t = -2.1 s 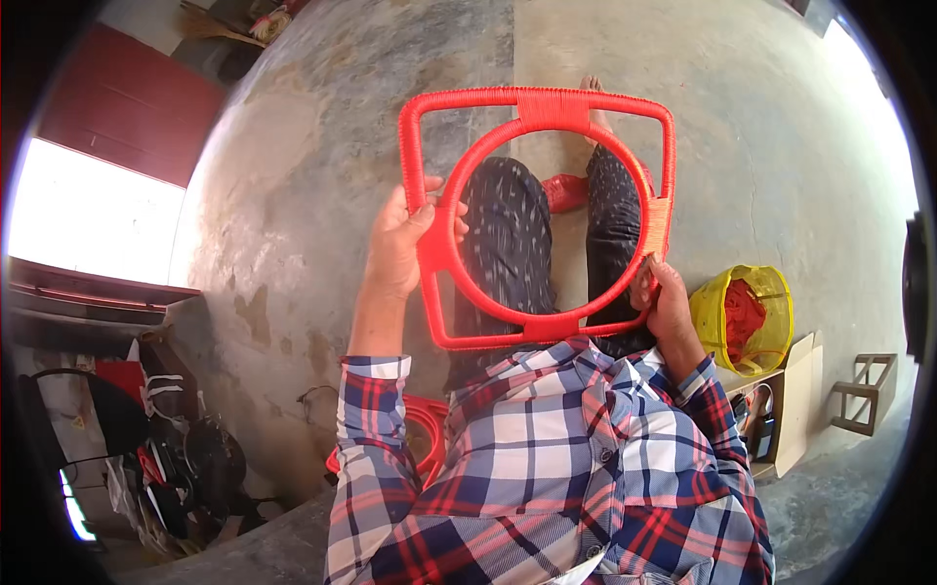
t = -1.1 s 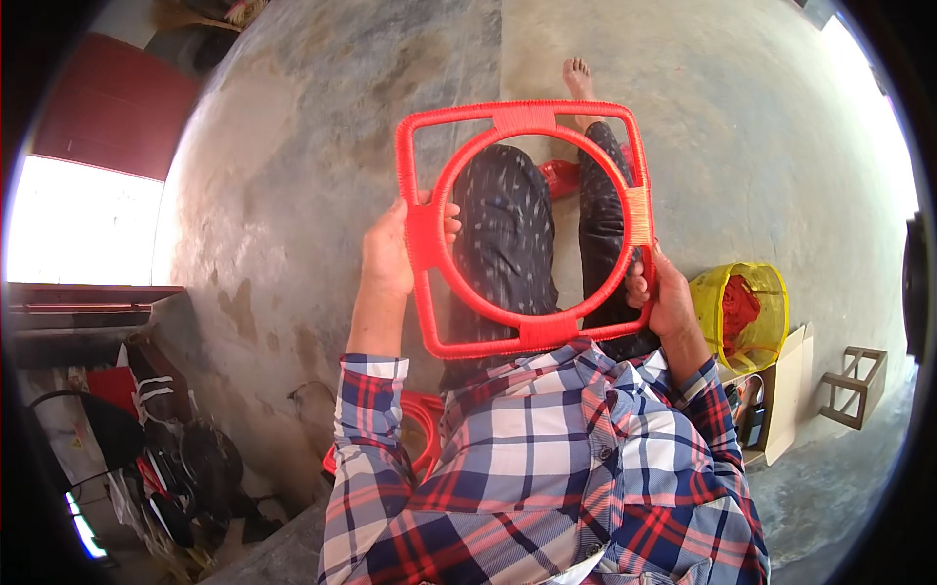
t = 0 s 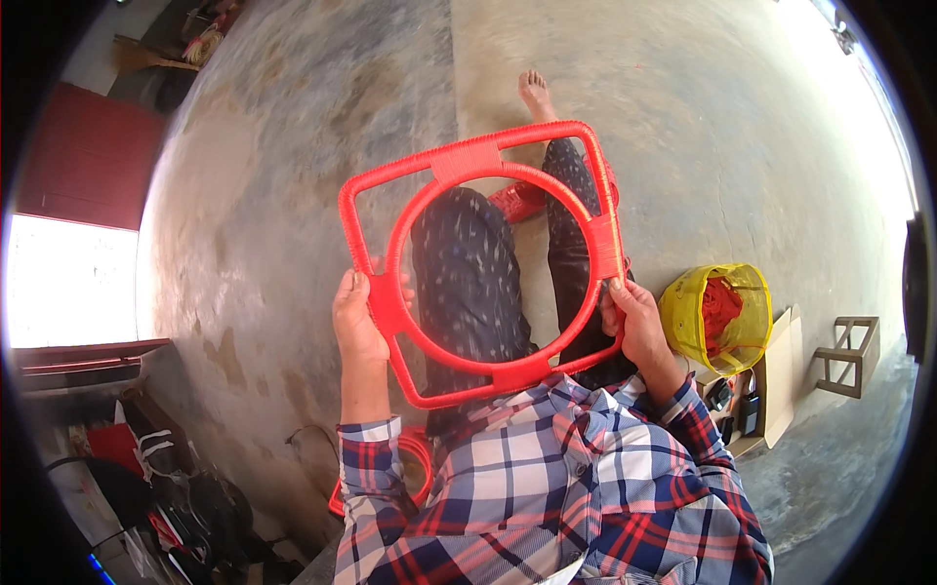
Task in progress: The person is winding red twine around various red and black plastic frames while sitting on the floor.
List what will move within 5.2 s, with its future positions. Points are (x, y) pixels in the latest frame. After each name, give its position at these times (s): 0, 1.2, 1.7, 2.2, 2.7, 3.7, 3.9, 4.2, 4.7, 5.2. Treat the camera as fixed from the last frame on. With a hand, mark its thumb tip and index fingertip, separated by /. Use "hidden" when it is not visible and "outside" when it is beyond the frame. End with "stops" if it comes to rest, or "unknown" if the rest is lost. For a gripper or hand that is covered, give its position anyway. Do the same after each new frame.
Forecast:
red twine-wrapped frame: (490, 266) (479, 265) (482, 262) (498, 265) (504, 271) (513, 276) (509, 272) (534, 268) (520, 269) (519, 263)
left hand: (363, 270)/(380, 259) (480, 171)/(453, 145) (484, 175)/(452, 153) (486, 173)/(451, 162) (504, 174)/(471, 160) (523, 166)/(490, 164) (525, 159)/(495, 144) (475, 245)/(469, 222) (511, 369)/(504, 331) (525, 367)/(510, 333)
right hand: (615, 279)/(608, 300) (601, 307)/(595, 310) (595, 308)/(590, 307) (614, 284)/(596, 300) (621, 231)/(612, 238) (642, 204)/(615, 225) (641, 182)/(611, 208) (642, 190)/(621, 203) (623, 214)/(604, 211) (618, 192)/(600, 195)

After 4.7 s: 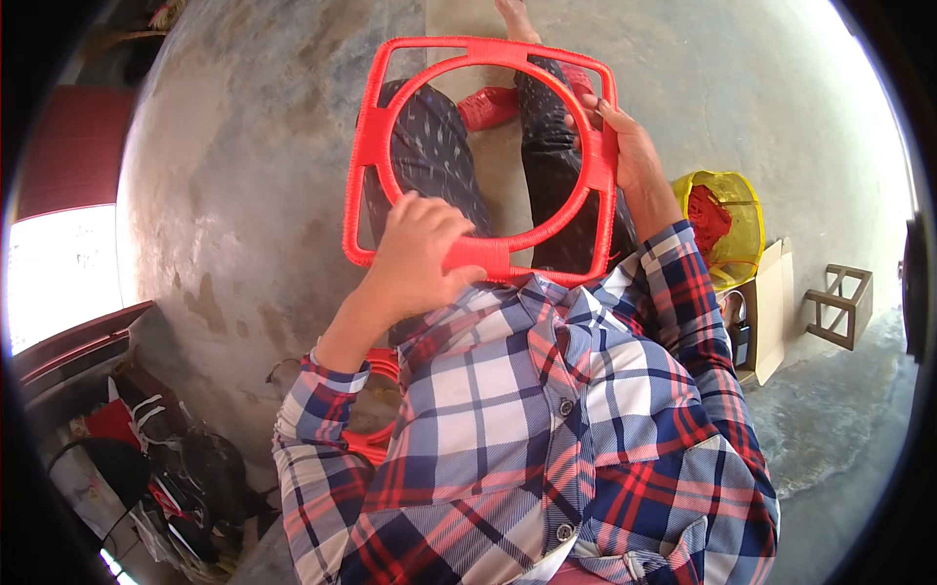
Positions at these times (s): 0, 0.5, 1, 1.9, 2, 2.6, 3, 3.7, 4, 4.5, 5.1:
red twine-wrapped frame: (483, 156) (482, 151) (478, 148) (322, 37) (345, 73) (368, 106) (346, 109) (313, 136) (306, 139) (359, 146) (376, 150)
left hand: (477, 273)/(466, 227) (494, 270)/(474, 231) (500, 272)/(484, 235) (187, 155)/(241, 95) (211, 187)/(264, 133) (233, 232)/(291, 180) (209, 247)/(246, 193) (204, 265)/(231, 206) (196, 276)/(222, 220) (236, 266)/(265, 220) (248, 281)/(274, 237)
right hand: (605, 102)/(582, 99) (598, 78)/(577, 82) (593, 72)/(580, 77) (605, 118)/(586, 122) (605, 121)/(587, 124) (600, 126)/(585, 127) (600, 128)/(586, 130) unknown

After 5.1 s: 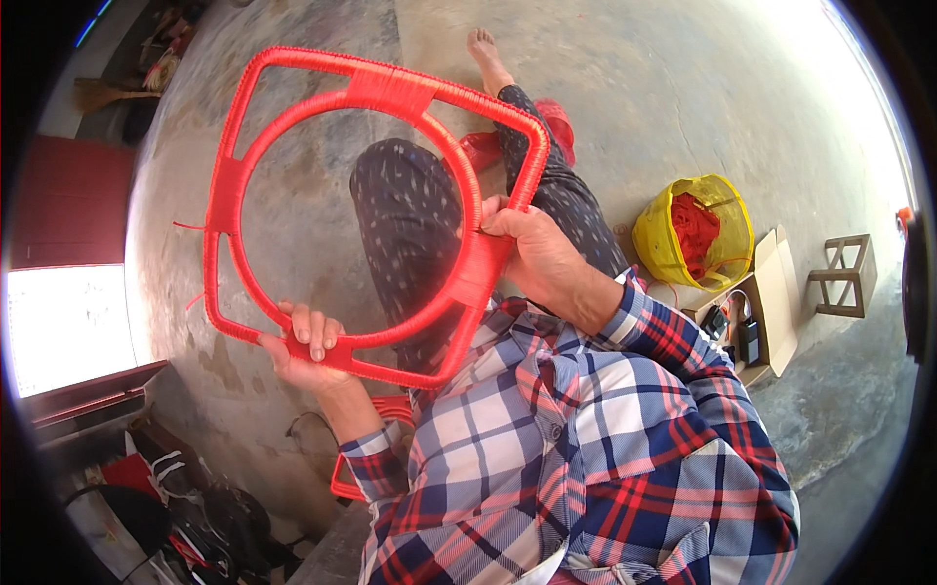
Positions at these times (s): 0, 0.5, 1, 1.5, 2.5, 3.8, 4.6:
red twine-wrapped frame: (362, 216) (359, 227) (370, 233) (383, 233) (385, 232) (167, 323) (367, 441)
left hand: (260, 341)/(281, 301) (256, 334)/(279, 296) (268, 337)/(291, 303) (271, 334)/(298, 299) (272, 335)/(301, 300) (182, 422)/(174, 354) (422, 427)/(404, 438)
right hand: (486, 215)/(484, 214) (504, 240)/(496, 238) (510, 245)/(501, 243) (505, 238)/(500, 243) (509, 233)/(499, 235) stops

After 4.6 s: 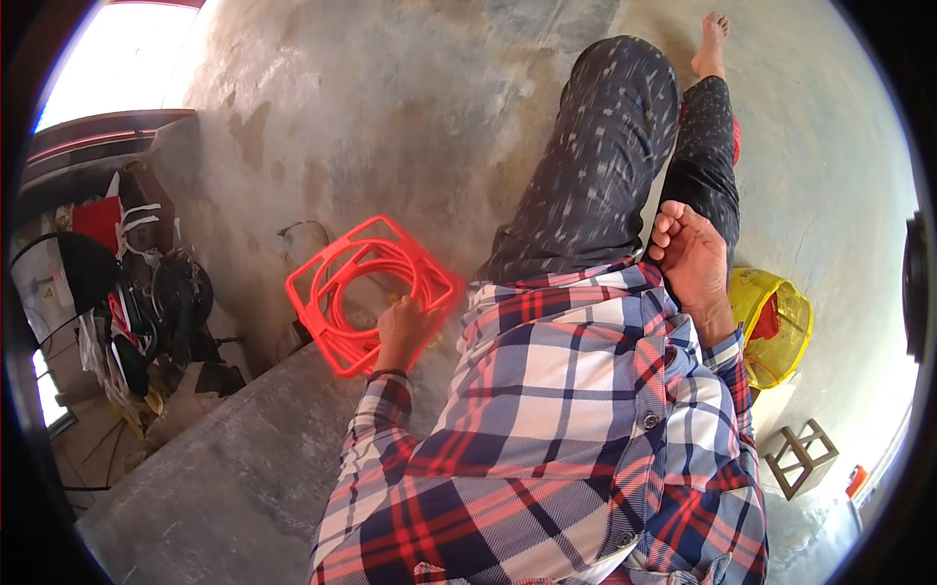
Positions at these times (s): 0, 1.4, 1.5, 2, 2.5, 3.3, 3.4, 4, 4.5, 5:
left hand: (439, 311)/(412, 311) (434, 296)/(412, 296) (428, 296)/(412, 295) (419, 301)/(417, 304) (433, 294)/(428, 298) (450, 274)/(447, 271) (489, 270)/(486, 260) (490, 251)/(485, 253) (482, 285)/(481, 287) (475, 235)/(481, 237)
right hand: (687, 209)/(669, 211) (680, 201)/(668, 207) (681, 200)/(670, 208) (681, 198)/(671, 209) (681, 201)/(667, 203) (685, 197)/(673, 203) (685, 198)/(673, 204) (693, 213)/(681, 211) (688, 242)/(674, 247) (718, 257)/(705, 262)

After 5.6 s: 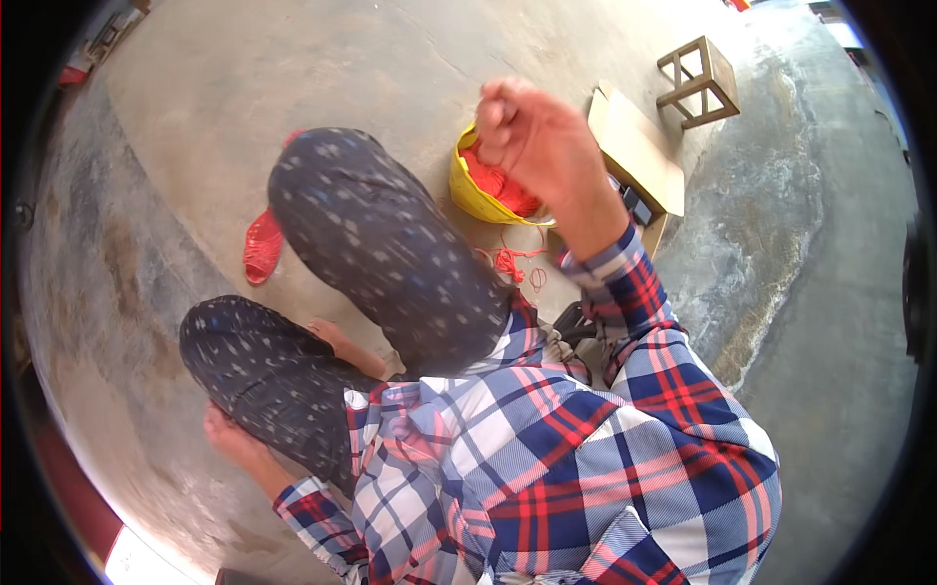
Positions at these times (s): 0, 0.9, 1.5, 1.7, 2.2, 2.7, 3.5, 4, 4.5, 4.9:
black plastic frame: hidden (595, 359) (596, 361) (597, 361) (595, 358) (618, 343) (597, 362) (598, 371) (595, 368) (605, 346)
left hand: (209, 406)/(212, 392) (184, 366)/(178, 358) stops
right hand: (517, 88)/(492, 93) (653, 240)/(653, 242) (642, 301)/(643, 304) (650, 309)/(652, 309) (650, 321)/(655, 319) (667, 307)/(671, 304) (648, 336)/(654, 336) (628, 324)/(636, 323) (629, 337)/(635, 334) (654, 326)/(660, 319)

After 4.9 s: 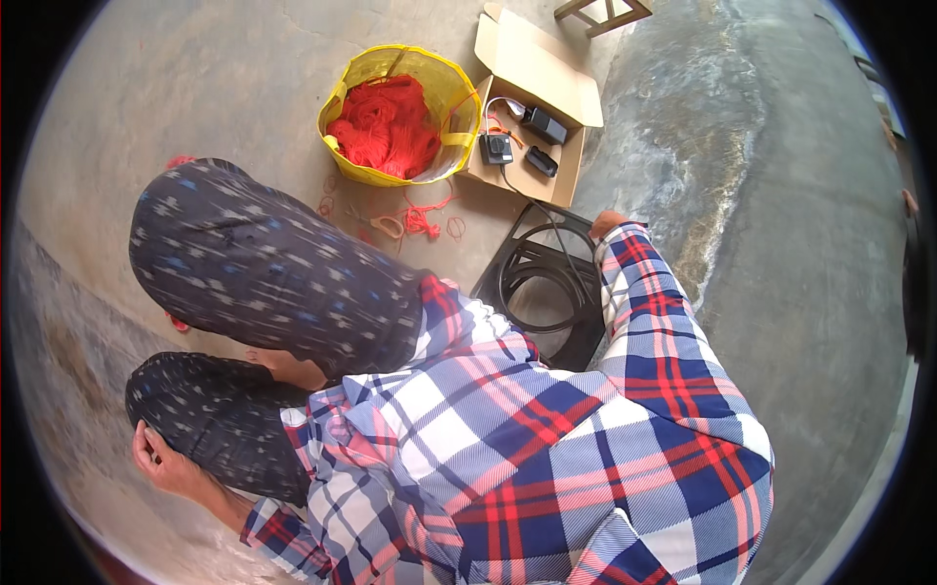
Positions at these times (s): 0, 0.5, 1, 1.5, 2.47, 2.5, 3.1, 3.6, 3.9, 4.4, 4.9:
black plastic frame: (548, 278) (582, 246) (615, 136) (689, 39) (135, 340) (141, 346) (179, 409) (180, 405) (180, 391) (203, 423) (201, 426)
bundle of red twine: hidden hidden hidden hidden hidden hidden (398, 133) (395, 108) (449, 29) (206, 58) (219, 287)
left hand: (143, 430)/(140, 422) (147, 428)/(143, 421) (146, 428)/(140, 418) (143, 423)/(137, 415) (185, 476)/(185, 456) (192, 479)/(194, 462) (236, 503)/(249, 499) (237, 499)/(246, 493) (232, 495)/(241, 488) (260, 513)/(264, 506) (247, 510)/(220, 527)
right hand: (596, 246)/(601, 238) (622, 191)/(631, 187) (650, 91)/(649, 90) outside (217, 229)/(206, 244) (218, 235)/(204, 248) (402, 151)/(400, 148) (409, 122)/(413, 101) (469, 20)/(448, 2) outside/(142, 13) (185, 245)/(182, 273)

